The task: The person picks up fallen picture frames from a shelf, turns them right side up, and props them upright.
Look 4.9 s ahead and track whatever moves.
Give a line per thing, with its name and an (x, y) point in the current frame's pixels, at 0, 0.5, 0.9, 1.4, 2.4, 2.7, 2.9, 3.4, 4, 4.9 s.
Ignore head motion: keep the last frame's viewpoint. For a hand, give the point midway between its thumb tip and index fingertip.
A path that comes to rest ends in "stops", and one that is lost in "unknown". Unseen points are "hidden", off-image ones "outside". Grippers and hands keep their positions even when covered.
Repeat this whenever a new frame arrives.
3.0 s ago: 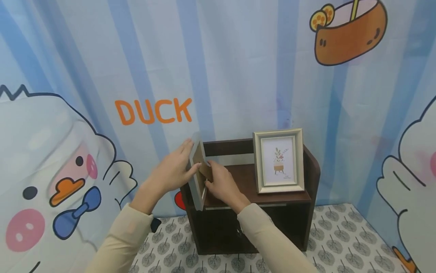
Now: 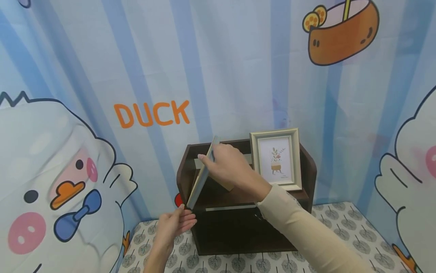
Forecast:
gold picture frame with pink flower print: (203, 173) (202, 173) (208, 171) (215, 172) (216, 172) (216, 171) (216, 172) (217, 170) stops
left hand: (189, 202) (192, 201) (204, 201) (222, 203) (199, 168) (201, 171) (201, 174) (203, 178) (203, 178) (202, 184)
right hand: (208, 161) (212, 159) (217, 151) (231, 149) (237, 152) (239, 150) (240, 147) (235, 147) (232, 146) (229, 140)

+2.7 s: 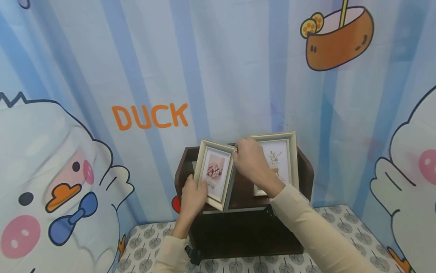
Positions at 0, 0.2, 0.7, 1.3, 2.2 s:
left hand: (199, 173) (199, 177) (201, 180) (202, 181) (200, 187)
right hand: (238, 153) (238, 150) (233, 150) (230, 149) (227, 142)

